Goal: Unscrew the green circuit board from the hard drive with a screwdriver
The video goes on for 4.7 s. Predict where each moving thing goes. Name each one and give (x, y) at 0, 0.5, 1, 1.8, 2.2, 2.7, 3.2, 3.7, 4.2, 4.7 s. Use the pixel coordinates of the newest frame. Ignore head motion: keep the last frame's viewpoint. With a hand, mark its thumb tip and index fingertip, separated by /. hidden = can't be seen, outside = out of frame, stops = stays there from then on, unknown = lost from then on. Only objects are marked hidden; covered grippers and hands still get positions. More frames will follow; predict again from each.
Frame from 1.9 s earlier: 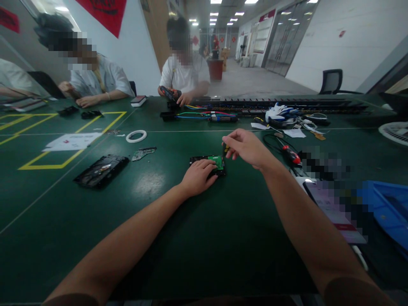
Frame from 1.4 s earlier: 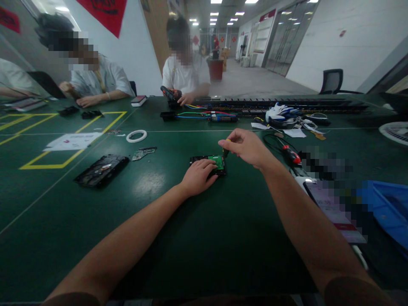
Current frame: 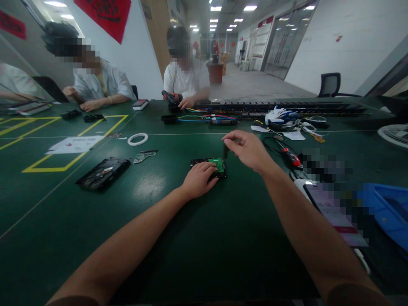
right hand: (224, 141)/(223, 142) (222, 152)/(222, 137) (224, 157)/(229, 136) (226, 154)/(230, 136) (227, 154)/(235, 135) (224, 155)/(231, 137) (224, 157)/(230, 137) (225, 156)/(232, 137) stops

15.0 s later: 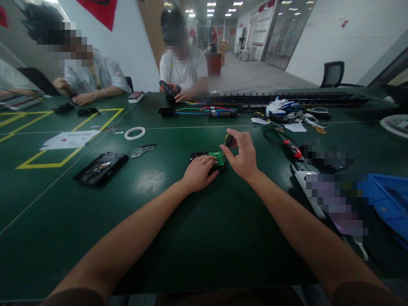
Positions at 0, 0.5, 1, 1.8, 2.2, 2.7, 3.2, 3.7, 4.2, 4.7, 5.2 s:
right hand: (225, 146)/(227, 130) (226, 147)/(226, 129) (226, 147)/(227, 130) (226, 146)/(227, 132) (229, 147)/(229, 129) (231, 149)/(230, 131) (229, 154)/(236, 136) (229, 153)/(235, 135) (231, 152)/(234, 134) (231, 151)/(230, 137) (231, 150)/(231, 137)

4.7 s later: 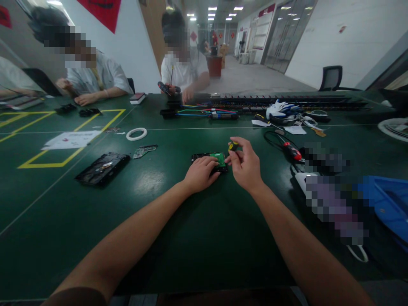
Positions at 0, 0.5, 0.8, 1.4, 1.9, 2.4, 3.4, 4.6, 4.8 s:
black and yellow screwdriver: (232, 148) (234, 146) (233, 147) (243, 148) stops
right hand: (233, 151)/(232, 138) (233, 151)/(233, 138) (229, 152)/(230, 138) (238, 150)/(242, 141) stops

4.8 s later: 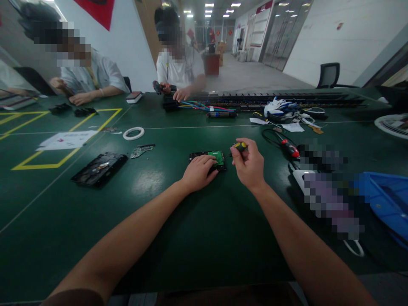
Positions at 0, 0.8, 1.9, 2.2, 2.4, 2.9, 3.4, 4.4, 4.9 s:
black and yellow screwdriver: (238, 149) (236, 148) (234, 142) stops
right hand: (232, 150)/(236, 141) (231, 150)/(233, 137) (230, 143)/(229, 133) (230, 143)/(230, 133) (231, 143)/(230, 133) (231, 143)/(231, 133) (230, 143)/(229, 133) (229, 144)/(225, 135) (229, 145)/(226, 135)

